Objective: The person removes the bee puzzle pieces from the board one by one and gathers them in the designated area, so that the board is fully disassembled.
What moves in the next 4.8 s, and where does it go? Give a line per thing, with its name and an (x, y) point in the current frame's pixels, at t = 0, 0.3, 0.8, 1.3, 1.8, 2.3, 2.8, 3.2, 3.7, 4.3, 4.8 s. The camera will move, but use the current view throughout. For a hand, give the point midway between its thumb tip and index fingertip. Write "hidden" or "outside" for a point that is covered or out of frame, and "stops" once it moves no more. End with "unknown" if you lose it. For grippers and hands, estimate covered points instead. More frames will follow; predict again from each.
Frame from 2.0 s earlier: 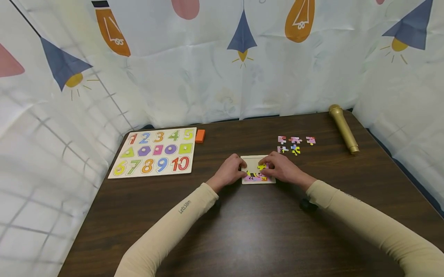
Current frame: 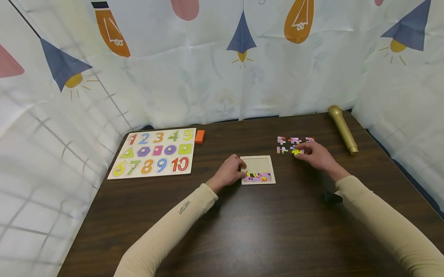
yellow jigsaw piece with pink edge: (298, 152) (312, 150) stops
right hand: (290, 153) (305, 151) (307, 152) (307, 152) (307, 152) (299, 150) (263, 174) (259, 178) (255, 173) (244, 175) (243, 176)

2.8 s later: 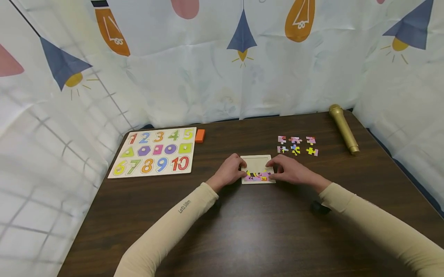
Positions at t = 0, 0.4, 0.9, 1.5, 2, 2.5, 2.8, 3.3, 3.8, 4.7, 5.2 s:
right hand: (264, 173) (260, 177) (255, 173) (244, 174) (243, 176) stops

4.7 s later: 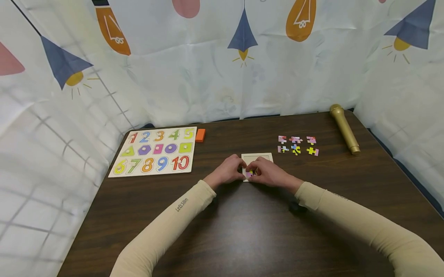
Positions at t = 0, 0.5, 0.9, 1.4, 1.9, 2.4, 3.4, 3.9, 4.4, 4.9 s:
pink corner jigsaw piece with yellow patch: (249, 174) (250, 174) (251, 173) (266, 164) (284, 159) stops
right hand: (242, 177) (242, 177) (244, 176) (258, 167) (277, 160) (278, 161) (276, 161) (276, 162) (276, 162) (270, 162)

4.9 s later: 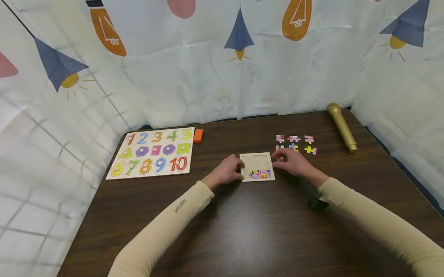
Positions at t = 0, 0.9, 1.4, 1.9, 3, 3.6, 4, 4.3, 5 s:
right hand: (268, 162) (252, 173) (250, 175) stops

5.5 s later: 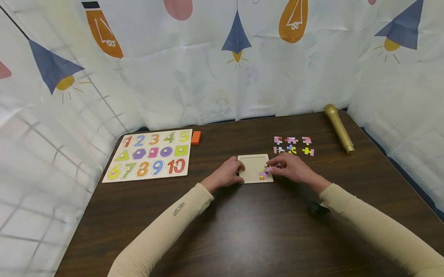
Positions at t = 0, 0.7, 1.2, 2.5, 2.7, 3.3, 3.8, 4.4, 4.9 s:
pink jigsaw piece with bee stripes and legs: (268, 169) (296, 164) stops
right hand: (264, 170) (290, 165) (288, 164) (288, 164) (286, 162) (263, 173) (257, 179) stops

